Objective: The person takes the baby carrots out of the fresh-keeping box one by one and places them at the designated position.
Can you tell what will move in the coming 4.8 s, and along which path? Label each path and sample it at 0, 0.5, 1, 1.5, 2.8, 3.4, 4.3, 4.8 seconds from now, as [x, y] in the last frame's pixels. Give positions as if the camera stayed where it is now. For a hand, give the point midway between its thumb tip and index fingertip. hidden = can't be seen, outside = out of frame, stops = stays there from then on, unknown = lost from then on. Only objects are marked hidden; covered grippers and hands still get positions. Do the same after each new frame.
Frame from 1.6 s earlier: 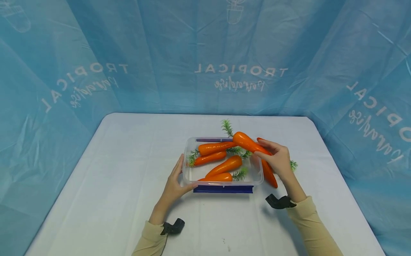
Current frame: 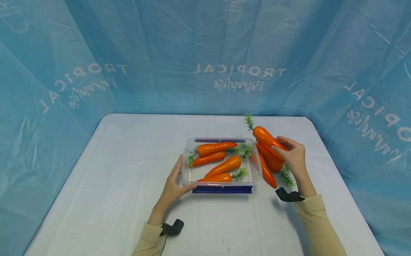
orange toy carrot with green leaves: [266, 139] [270, 137] [274, 138] [275, 139] [276, 144] stops
right hand: [270, 141] [273, 140] [275, 141] [277, 142] [278, 147] [278, 142] [243, 144] [229, 149]

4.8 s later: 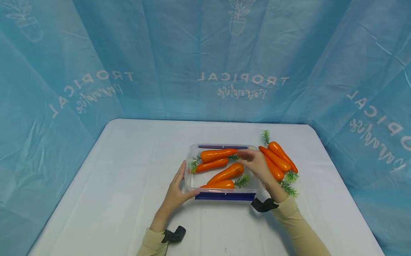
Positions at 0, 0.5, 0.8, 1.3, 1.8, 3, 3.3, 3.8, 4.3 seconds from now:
orange toy carrot with green leaves: [228, 173] [228, 173] [228, 173] [227, 173] [226, 174] [218, 168] [218, 165] [224, 154] [232, 151]
right hand: [232, 156] [228, 159] [227, 161] [228, 165] [227, 169] [223, 168] [224, 165] [228, 158] [235, 154]

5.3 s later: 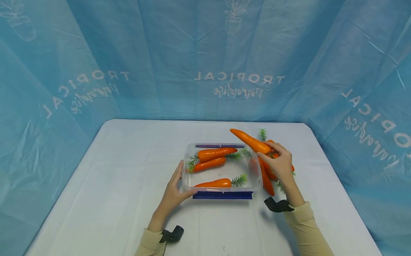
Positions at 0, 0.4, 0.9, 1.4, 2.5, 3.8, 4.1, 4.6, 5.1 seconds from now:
orange toy carrot with green leaves: [253, 142] [259, 143] [265, 144] [271, 146] [268, 155] [261, 151] stops
right hand: [255, 147] [262, 148] [267, 149] [272, 151] [269, 159] [270, 158] [267, 156] [254, 153] [244, 154]

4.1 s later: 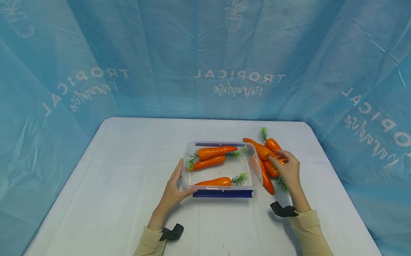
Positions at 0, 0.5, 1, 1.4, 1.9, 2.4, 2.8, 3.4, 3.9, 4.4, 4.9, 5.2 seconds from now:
right hand: [267, 154] [254, 152] [244, 152] [238, 153] [229, 155] [224, 158] [221, 163] [217, 171] [218, 178] [220, 180] [219, 178] [217, 175]

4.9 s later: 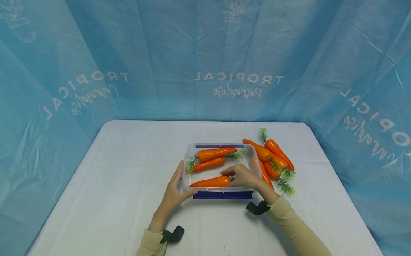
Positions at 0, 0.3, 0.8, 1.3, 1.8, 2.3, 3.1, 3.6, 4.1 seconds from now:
orange toy carrot with green leaves: [214, 182] [211, 180] [212, 172] [211, 167] [216, 157] [225, 152] [243, 144] [254, 142] [263, 142]
right hand: [219, 180] [217, 177] [218, 170] [219, 167] [223, 160] [230, 156] [248, 150] [258, 148] [267, 148]

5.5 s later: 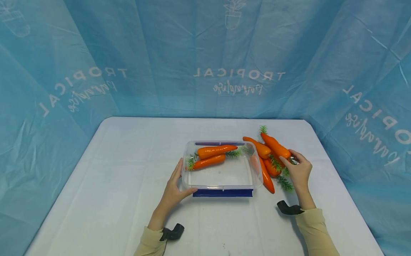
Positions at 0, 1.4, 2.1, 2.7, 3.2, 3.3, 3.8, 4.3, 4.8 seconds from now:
right hand: [279, 152] [279, 151] [255, 147] [235, 146] [223, 147] [221, 147] [225, 146] stops

